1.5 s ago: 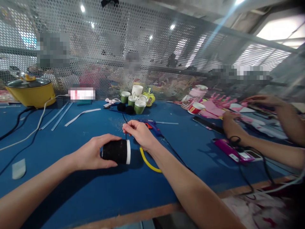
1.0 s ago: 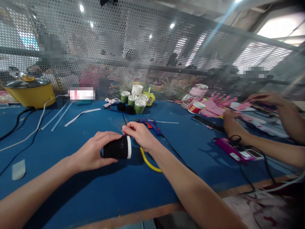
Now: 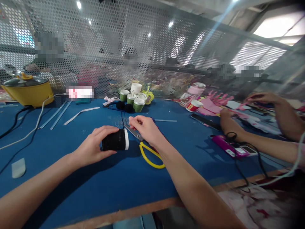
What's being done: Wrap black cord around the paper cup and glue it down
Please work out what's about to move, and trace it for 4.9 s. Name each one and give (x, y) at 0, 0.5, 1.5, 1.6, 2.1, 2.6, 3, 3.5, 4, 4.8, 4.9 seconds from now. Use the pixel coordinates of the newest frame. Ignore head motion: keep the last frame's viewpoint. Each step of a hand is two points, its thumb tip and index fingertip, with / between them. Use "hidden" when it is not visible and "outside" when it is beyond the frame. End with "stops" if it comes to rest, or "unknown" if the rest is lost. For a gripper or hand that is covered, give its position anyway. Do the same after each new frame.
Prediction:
paper cup wrapped in black cord: (115, 140) (112, 136) (119, 151) (118, 150) (116, 145) (113, 142) (111, 139) (110, 139) (111, 139) (112, 142) (112, 142)
blue hot glue gun: (150, 122) (150, 122) (150, 122) (150, 122) (149, 122) (143, 116) (145, 129) (144, 135) (143, 135) (143, 133) (142, 131)
black cord: (123, 121) (120, 125) (117, 124) (119, 119) stops
left hand: (116, 149)/(119, 132) (115, 143)/(114, 127) (117, 160)/(124, 140) (117, 158)/(122, 139) (112, 152)/(118, 136) (111, 150)/(115, 133) (110, 147)/(113, 131) (111, 146)/(113, 130) (110, 147)/(113, 131) (108, 148)/(114, 135) (108, 148)/(114, 135)
right hand: (126, 120)/(129, 128) (121, 132)/(125, 136) (115, 114)/(116, 122) (130, 109)/(131, 117) (152, 127)/(151, 126) (140, 127)/(141, 128) (141, 139)/(144, 143) (142, 142)/(144, 146) (141, 142)/(145, 146) (141, 140)/(142, 146) (141, 140)/(142, 145)

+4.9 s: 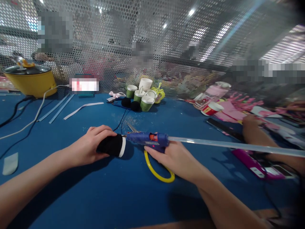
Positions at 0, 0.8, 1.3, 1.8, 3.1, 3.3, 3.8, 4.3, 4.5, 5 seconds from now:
blue hot glue gun: (150, 139) (152, 141) (151, 148) (150, 152) (151, 146) (149, 142) (148, 139) (150, 148) stops
right hand: (147, 146)/(148, 152) (148, 148)/(148, 154) (148, 153)/(148, 157) (147, 156)/(148, 158) (147, 150)/(152, 156) (147, 146)/(149, 152) (145, 145)/(151, 155) (147, 151)/(152, 157) (147, 154)/(151, 159) (148, 152)/(149, 157)

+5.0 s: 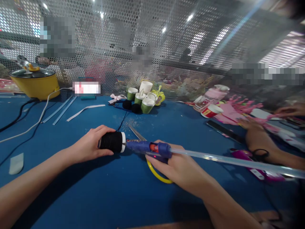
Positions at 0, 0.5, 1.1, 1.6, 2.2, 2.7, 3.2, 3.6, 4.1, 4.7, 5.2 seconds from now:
paper cup wrapped in black cord: (113, 141) (114, 140) (116, 144) (119, 151) (119, 151) (121, 152) (122, 150) (121, 147) (118, 151) (119, 155) (120, 160)
blue hot glue gun: (152, 149) (156, 123) (157, 127) (157, 130) stops
black cord: (123, 120) (123, 120) (123, 120) (126, 131) (135, 132) (134, 130) (134, 130) (133, 130) (130, 132) (129, 134) (126, 131)
left hand: (112, 150)/(115, 133) (112, 149)/(117, 132) (113, 151)/(120, 135) (115, 160)/(122, 137) (119, 160)/(118, 141) (119, 163)/(119, 141) (119, 162)/(121, 140) (120, 160)/(120, 136) (122, 162)/(122, 141) (121, 167)/(124, 145) (119, 170)/(131, 148)
right hand: (149, 153)/(150, 158) (150, 129)/(155, 135) (140, 121)/(143, 130) (122, 138)/(121, 138) (131, 129)/(133, 132) (127, 132)/(132, 136) (127, 133)/(134, 139) (126, 133)/(131, 138) (124, 136)/(128, 141) (122, 138)/(129, 142) (121, 133)/(124, 137)

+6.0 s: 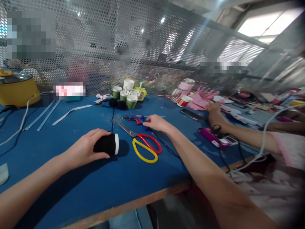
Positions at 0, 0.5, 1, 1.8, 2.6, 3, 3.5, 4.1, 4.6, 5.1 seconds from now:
blue hot glue gun: (138, 119) (137, 114) (139, 130) (140, 137) (139, 141) (140, 136) (140, 136) (137, 130) (136, 130) (139, 134)
right hand: (144, 123)/(146, 123) (139, 124)/(140, 121) (134, 138)/(142, 144) (136, 141)/(137, 145) (139, 143)/(138, 147) (138, 140)/(139, 144) (141, 140)/(137, 145) (136, 136)/(141, 143) (136, 136)/(142, 144) (139, 140)/(139, 145)

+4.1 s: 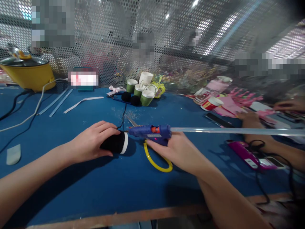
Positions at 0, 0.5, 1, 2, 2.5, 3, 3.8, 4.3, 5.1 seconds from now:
paper cup wrapped in black cord: (115, 142) (115, 142) (114, 140) (113, 139) (114, 141) (114, 140) (119, 142) (118, 146) (120, 151)
blue hot glue gun: (153, 133) (152, 132) (155, 138) (156, 143) (153, 134) (152, 125) hidden hidden (156, 121)
black cord: (123, 116) (123, 116) (123, 116) (123, 116) (123, 116) (123, 116) (123, 116) (134, 125) (132, 127)
left hand: (113, 150)/(120, 134) (113, 150)/(120, 135) (112, 150)/(119, 133) (113, 150)/(118, 131) (113, 151)/(119, 133) (112, 150)/(119, 132) (116, 151)/(125, 137) (121, 158)/(125, 134) (121, 165)/(126, 140)
right hand: (150, 138)/(155, 148) (150, 139)/(157, 150) (153, 144)/(152, 150) (153, 147)/(149, 150) (150, 140)/(151, 147) (145, 134)/(156, 143) (133, 116)/(131, 125) (132, 116)/(133, 120) (129, 120)/(130, 125)

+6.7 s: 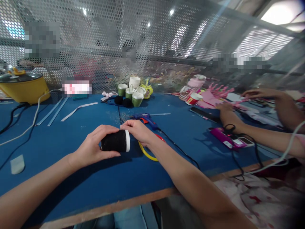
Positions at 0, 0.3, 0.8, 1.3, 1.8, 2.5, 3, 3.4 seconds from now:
paper cup wrapped in black cord: (116, 141) (112, 133) (110, 132) (109, 128) (109, 127) (113, 134) (116, 141) (119, 146)
black cord: (121, 122) (116, 113) (116, 113) (116, 113) (116, 113) (116, 113) (121, 120) (121, 122)
left hand: (119, 153)/(119, 132) (117, 142)/(113, 125) (116, 138)/(111, 126) (112, 130)/(110, 123) (112, 133)/(110, 122) (114, 142)/(115, 125) (115, 149)/(117, 128) (119, 153)/(118, 128)
right hand: (118, 127)/(122, 130) (121, 119)/(124, 128) (114, 131)/(118, 134) (115, 132)/(116, 132) (115, 133)/(115, 132) (120, 120)/(120, 129) (119, 124)/(120, 128) (117, 125)/(119, 126)

